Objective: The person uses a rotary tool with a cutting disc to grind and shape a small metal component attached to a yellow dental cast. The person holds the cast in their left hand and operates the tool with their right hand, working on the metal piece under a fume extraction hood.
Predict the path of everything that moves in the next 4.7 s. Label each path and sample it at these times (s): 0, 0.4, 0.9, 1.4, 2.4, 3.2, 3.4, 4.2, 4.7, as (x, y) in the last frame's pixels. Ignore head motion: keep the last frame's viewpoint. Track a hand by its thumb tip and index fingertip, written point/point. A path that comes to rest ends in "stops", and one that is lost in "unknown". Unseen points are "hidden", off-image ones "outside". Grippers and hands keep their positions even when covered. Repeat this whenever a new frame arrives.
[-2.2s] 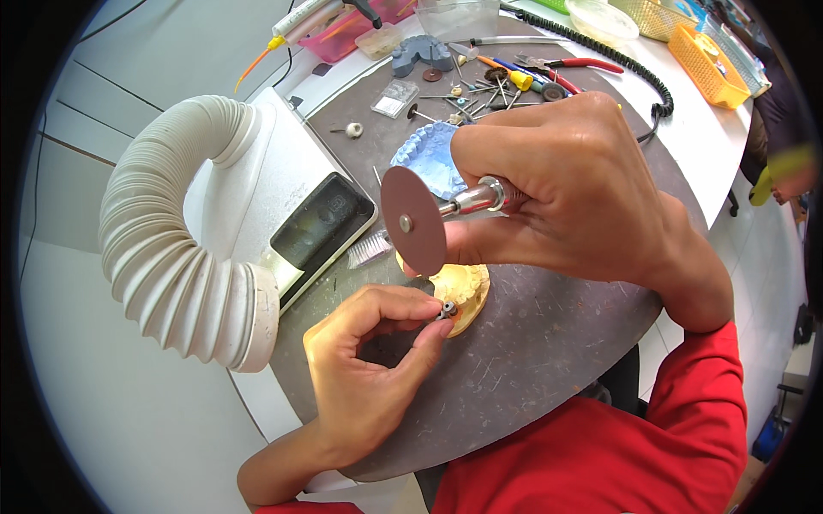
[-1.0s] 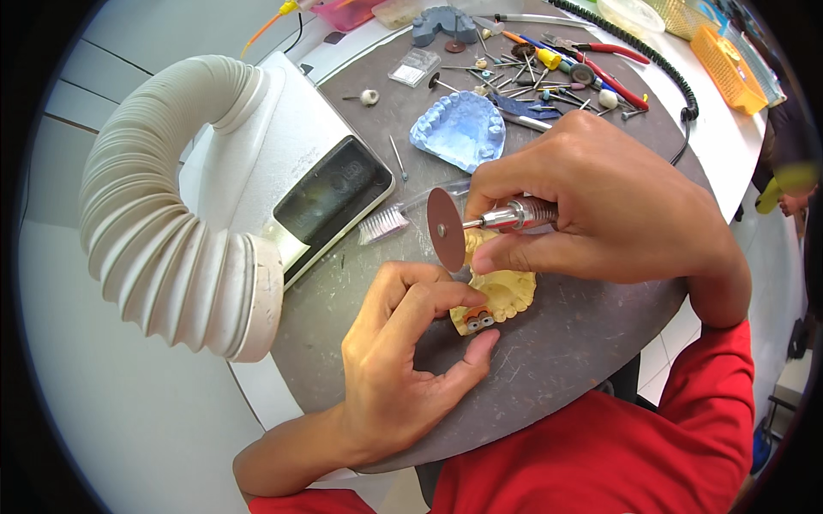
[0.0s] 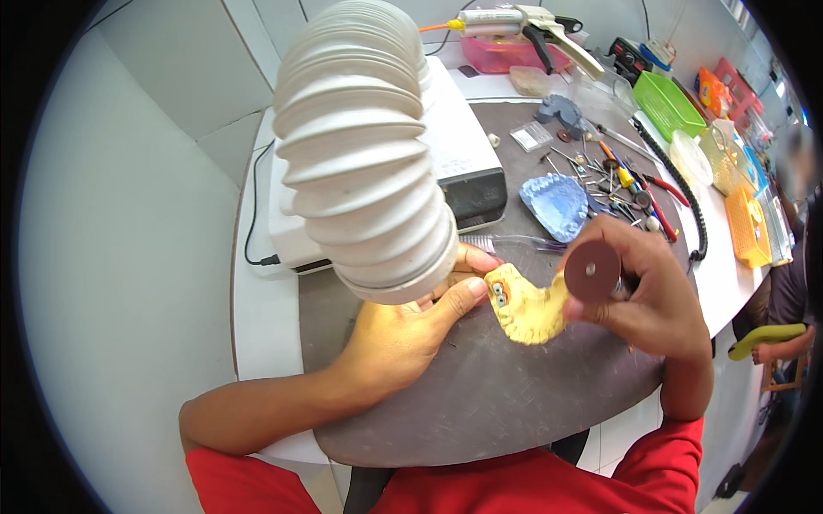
rotary tool with brown cutting disc: (610, 281) (602, 298) (591, 297) (591, 298) (601, 270) (585, 236) (596, 263) (549, 292) (545, 295)
yellow dental cast: (529, 312) (519, 314) (516, 315) (517, 317) (529, 311) (527, 270) stops
small metal dental component: (499, 294) (493, 295) (493, 298) (494, 300) (500, 308) (511, 311) (498, 300) (485, 313) (485, 314)
left hand: (485, 286)/(491, 267) (472, 282)/(477, 263) (472, 286)/(477, 268) (474, 287)/(478, 269) (474, 308)/(484, 278) (500, 323)/(503, 302) (481, 308)/(482, 285) (464, 318)/(478, 307) (461, 315)/(481, 313)
right hand: (566, 307)/(580, 268) (556, 330)/(580, 287) (554, 330)/(574, 282) (554, 331)/(573, 283) (568, 301)/(576, 267) (561, 254)/(567, 234) (558, 276)/(594, 260) (498, 316)/(561, 287) (496, 325)/(558, 286)

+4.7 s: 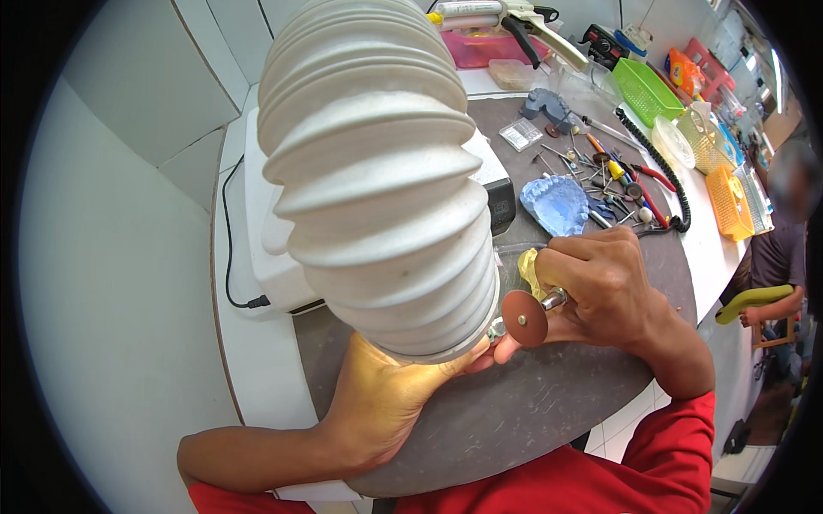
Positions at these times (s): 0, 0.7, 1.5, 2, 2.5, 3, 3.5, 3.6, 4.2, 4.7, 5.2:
left hand: (472, 334)/(490, 327) (474, 337)/(491, 327) (474, 337)/(479, 311) (475, 335)/(475, 313) (474, 335)/(474, 316) (477, 334)/(477, 313) (476, 334)/(483, 321) (472, 335)/(479, 321) (478, 337)/(482, 321) (471, 333)/(474, 315) (473, 336)/(474, 321)

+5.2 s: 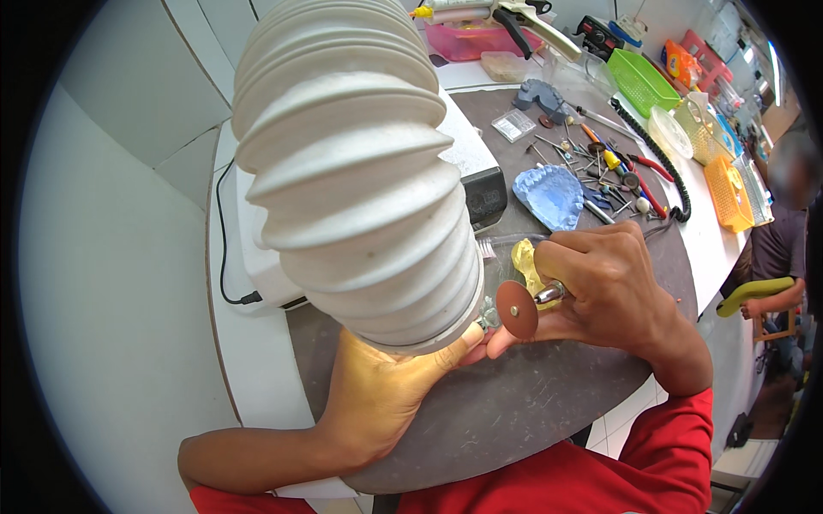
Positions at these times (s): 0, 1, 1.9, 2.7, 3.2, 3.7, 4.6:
right hand: (498, 334)/(572, 288) (495, 343)/(567, 289) (498, 350)/(568, 291) (495, 353)/(568, 291) (499, 344)/(573, 289) (498, 349)/(569, 292) (497, 353)/(566, 291)

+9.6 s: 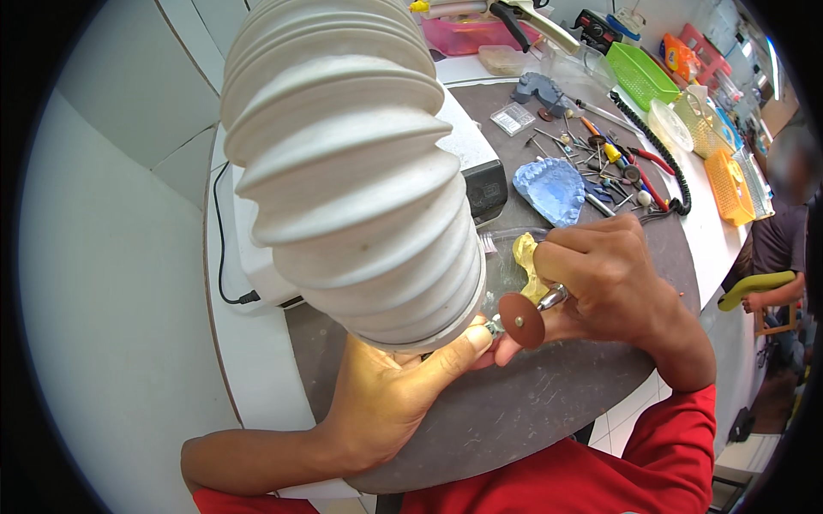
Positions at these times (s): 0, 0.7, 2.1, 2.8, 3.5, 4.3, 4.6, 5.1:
rotary tool with brown cutting disc: (552, 299) (548, 300) (588, 279) (556, 294) (549, 302) (559, 296) (568, 299) (615, 244)
small metal dental component: (494, 326) (493, 329) (483, 308) (499, 325) (501, 330) (502, 326) (503, 325) (475, 312)
left hand: (474, 333)/(483, 320) (474, 335)/(486, 322) (470, 333)/(461, 302) (474, 335)/(474, 320) (484, 340)/(483, 327) (480, 334)/(477, 327) (481, 338)/(477, 323) (459, 331)/(460, 321)
right hand: (504, 342)/(573, 282) (503, 341)/(570, 284) (529, 325)/(593, 272) (509, 341)/(573, 284) (507, 347)/(569, 287) (510, 339)/(573, 282) (511, 343)/(576, 282) (549, 306)/(617, 244)

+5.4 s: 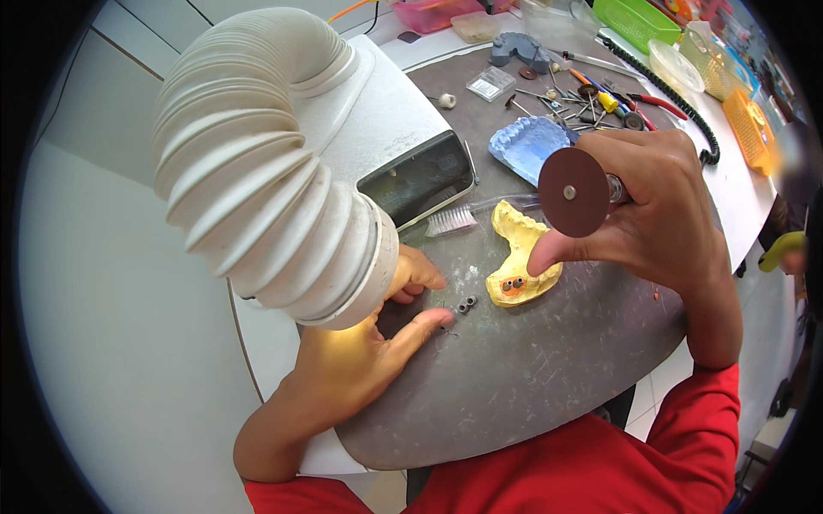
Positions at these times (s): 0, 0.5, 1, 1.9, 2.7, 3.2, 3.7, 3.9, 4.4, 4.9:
rotary tool with brown cutting disc: (607, 190) (585, 161) (586, 162) (541, 224) (529, 232) (535, 236) (559, 242) (579, 246) (597, 281) (612, 262)
yellow dental cast: (523, 252) (523, 252) (523, 252) (529, 267) (521, 269) (523, 273) (530, 290) (534, 295) (496, 306) (459, 346)
small metal dental component: (465, 305) (465, 305) (471, 311) (508, 285) (508, 291) (501, 300) (511, 316) (506, 316) (466, 284) (475, 315)
left hand: (442, 321)/(431, 297) (454, 330)/(445, 306) (459, 325)/(459, 304) (488, 300)/(486, 285) (491, 305)/(488, 289) (497, 326)/(493, 284) (504, 330)/(503, 296) (498, 329)/(497, 285) (442, 269)/(458, 244) (411, 261)/(482, 272)
right hand: (540, 262)/(596, 195) (550, 188)/(562, 163) (557, 184)/(563, 161) (545, 238)/(529, 218) (547, 246)/(523, 220) (550, 249)/(527, 219) (561, 256)/(531, 226) (568, 259)/(540, 227) (555, 322)/(579, 261) (557, 302)/(577, 274)

